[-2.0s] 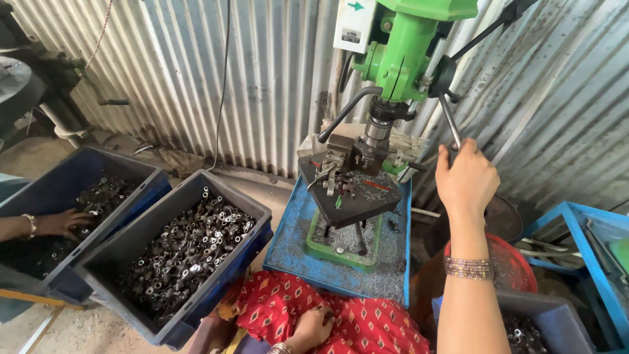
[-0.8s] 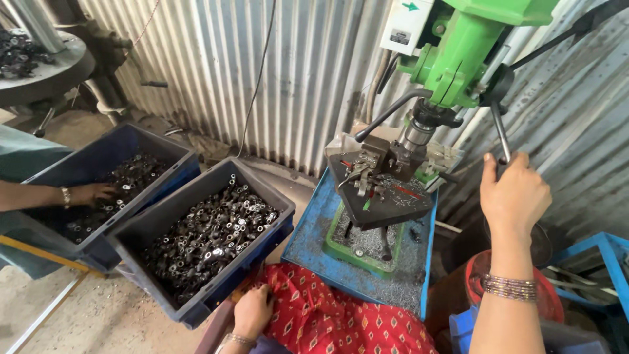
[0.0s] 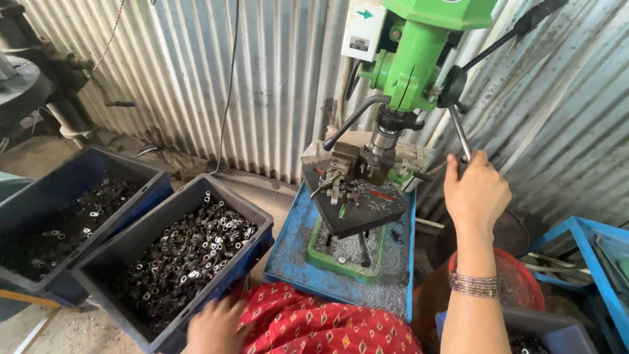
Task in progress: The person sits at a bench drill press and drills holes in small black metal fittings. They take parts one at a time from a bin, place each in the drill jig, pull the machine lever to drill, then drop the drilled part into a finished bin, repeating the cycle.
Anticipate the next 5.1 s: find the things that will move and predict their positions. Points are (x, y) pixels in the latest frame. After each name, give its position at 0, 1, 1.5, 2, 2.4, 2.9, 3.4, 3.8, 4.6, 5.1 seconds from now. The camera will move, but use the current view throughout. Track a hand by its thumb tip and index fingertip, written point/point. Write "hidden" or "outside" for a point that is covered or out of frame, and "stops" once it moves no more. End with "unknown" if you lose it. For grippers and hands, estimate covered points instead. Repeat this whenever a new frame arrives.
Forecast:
three-spoke drill feed lever: (452, 91) (457, 77) (457, 73) (455, 76) (452, 77) (454, 80) (459, 86) (461, 84) (467, 87) (469, 87)
metal jig toggle clamp: (333, 181) (333, 181) (333, 181) (333, 181) (333, 181) (333, 181) (361, 174) (364, 179) (369, 180) (372, 182)
small black metal fitting: hidden hidden hidden hidden (381, 175) (379, 167) hidden hidden (395, 166) (395, 166)
left hand: (250, 331)/(238, 307) (377, 200)/(361, 177) (370, 198)/(364, 182) (372, 203)/(364, 188) (380, 178)/(382, 176) (377, 173)/(386, 173) (347, 140)/(337, 128) (351, 141)/(338, 155) (354, 140)/(345, 154) (354, 140)/(343, 157)
right hand: (452, 155)/(472, 167) (455, 141)/(475, 151) (455, 135)/(473, 147) (453, 139)/(472, 151) (447, 140)/(469, 150) (450, 144)/(473, 150) (458, 145)/(478, 159) (474, 131)/(492, 153) (465, 138)/(474, 155) (464, 141)/(475, 156)

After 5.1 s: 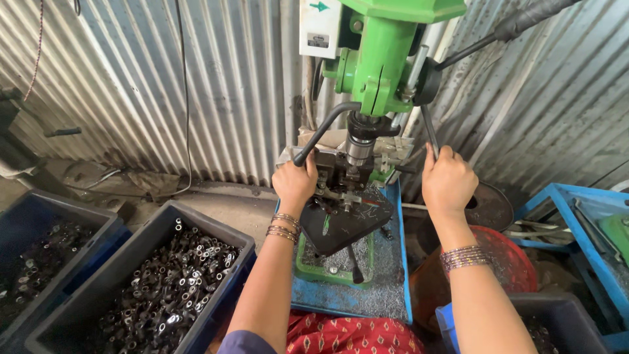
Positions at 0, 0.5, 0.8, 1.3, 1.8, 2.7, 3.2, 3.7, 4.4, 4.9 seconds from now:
metal jig toggle clamp: (338, 196) (341, 197) (342, 198) (342, 198) (342, 200) (343, 203) (343, 203) (339, 204) (309, 200) (309, 200)
small black metal fitting: (354, 184) (354, 184) (354, 184) (354, 184) (354, 184) (354, 184) (354, 184) (354, 184) (352, 193) (376, 218)
left hand: (312, 152)/(304, 170) (319, 153)/(312, 167) (319, 155)/(312, 165) (318, 156)/(313, 162) (318, 158)/(314, 161) (320, 161)/(317, 161) (317, 161)/(316, 158) (316, 160)/(310, 165) (349, 202)/(344, 188) (381, 216)/(362, 208)
right hand: (428, 145)/(441, 160) (432, 144)/(446, 160) (432, 145)/(444, 161) (434, 145)/(445, 160) (434, 146)/(447, 160) (434, 148)/(446, 162) (432, 146)/(444, 161) (427, 142)/(436, 149) (444, 162)/(461, 167) (443, 159)/(457, 162)

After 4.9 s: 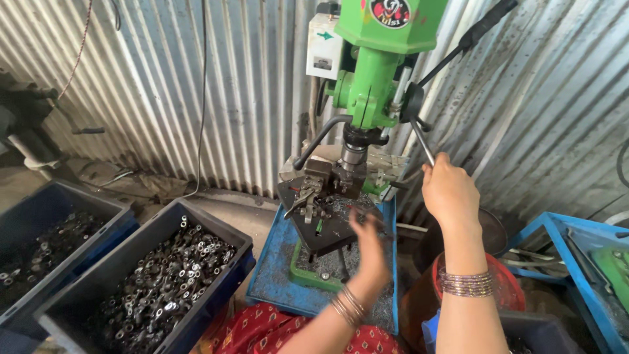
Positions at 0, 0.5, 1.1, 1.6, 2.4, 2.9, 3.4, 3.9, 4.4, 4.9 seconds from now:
small black metal fitting: hidden hidden (316, 215) (351, 232) (337, 208) (343, 200) (340, 205) (342, 201) (346, 201) (337, 200)
left hand: (372, 217)/(356, 211) (356, 240)/(343, 215) (331, 230)/(323, 217) (355, 230)/(353, 221) (341, 204)/(341, 204) (329, 199)/(348, 195) (328, 200)/(340, 194) (329, 198)/(348, 191) (342, 208)/(341, 201) (342, 199)/(333, 196)
right hand: (425, 165)/(438, 169) (425, 166)/(438, 168) (426, 168)/(439, 171) (427, 168)/(439, 172) (425, 170)/(437, 174) (422, 171)/(434, 177) (422, 172)/(433, 178) stops

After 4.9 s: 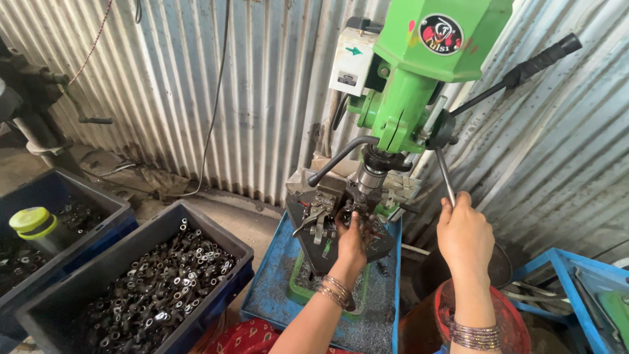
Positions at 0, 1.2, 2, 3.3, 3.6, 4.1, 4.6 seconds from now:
metal jig toggle clamp: (317, 214) (342, 222) (345, 220) (343, 221) stops
left hand: (355, 213)/(345, 208) (335, 187)/(315, 193) (339, 185)/(318, 193) (336, 185)/(315, 196) (333, 183)/(314, 196) (332, 183)/(314, 196) (330, 182)/(314, 188)
right hand: (445, 200)/(457, 205) (437, 198)/(448, 203) (437, 193)/(448, 198) (435, 195)/(447, 196) (434, 194)/(444, 196) (434, 193)/(443, 195) (431, 191)/(439, 193)

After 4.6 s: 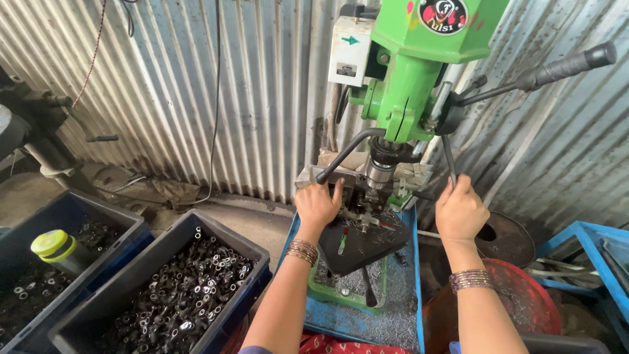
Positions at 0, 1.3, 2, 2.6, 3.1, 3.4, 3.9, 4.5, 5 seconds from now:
three-spoke drill feed lever: (449, 117) (442, 117) (435, 115) (448, 114) (442, 109) stops
metal jig toggle clamp: (356, 217) (352, 217) (348, 215) (322, 208) stops
small black metal fitting: (371, 206) (371, 206) (371, 206) (366, 212) (408, 246) hidden hidden hidden hidden
small black metal fitting: hidden hidden hidden hidden hidden hidden (347, 206) (372, 225) (358, 213)
left hand: (342, 179)/(326, 187) (335, 180)/(320, 189) (335, 181)/(317, 173) (356, 218)/(356, 210) (395, 238)/(406, 238) (419, 260)/(403, 233) (356, 230)/(353, 208) (386, 243)/(381, 229) (357, 207)/(356, 201)
right hand: (450, 178)/(459, 180) (443, 178)/(453, 178) (436, 173)/(445, 177) (486, 107)/(514, 126) (496, 66)/(535, 79) (499, 66)/(536, 78) (503, 60)/(535, 71) (509, 58)/(543, 71) (513, 55)/(541, 74)

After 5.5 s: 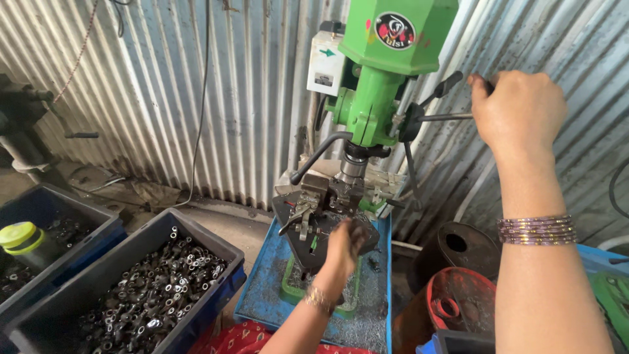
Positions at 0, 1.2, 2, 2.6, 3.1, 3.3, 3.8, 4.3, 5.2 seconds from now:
metal jig toggle clamp: (303, 213) (334, 216) (331, 214) (331, 215) (329, 216) stops
left hand: (346, 211)/(355, 210) (323, 180)/(315, 179) (318, 178)/(315, 173) (317, 178)/(314, 173) (315, 178)/(312, 176) (314, 177)/(312, 175) (314, 177)/(312, 173) (313, 179)/(312, 174) (310, 178)/(308, 176)
right hand: (475, 78)/(498, 94) (442, 166)/(462, 164) (413, 194)/(413, 207) (412, 196)/(414, 194) (413, 195)/(414, 194) (413, 195)/(414, 193) (414, 192)/(416, 190) stops

